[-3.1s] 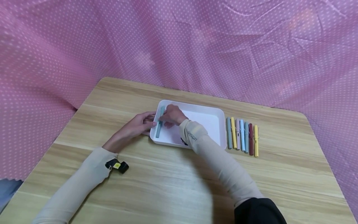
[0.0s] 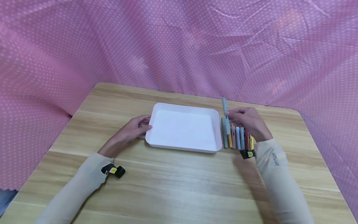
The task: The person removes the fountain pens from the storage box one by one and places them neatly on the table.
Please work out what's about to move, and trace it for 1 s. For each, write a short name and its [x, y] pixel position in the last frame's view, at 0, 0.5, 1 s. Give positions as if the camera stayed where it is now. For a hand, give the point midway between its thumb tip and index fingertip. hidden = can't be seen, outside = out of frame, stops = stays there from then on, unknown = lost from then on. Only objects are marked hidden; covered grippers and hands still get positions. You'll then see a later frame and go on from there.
pale blue-green fountain pen: [227, 116] [249, 127] [258, 137]
right hand: [224, 114] [246, 124] [256, 135]

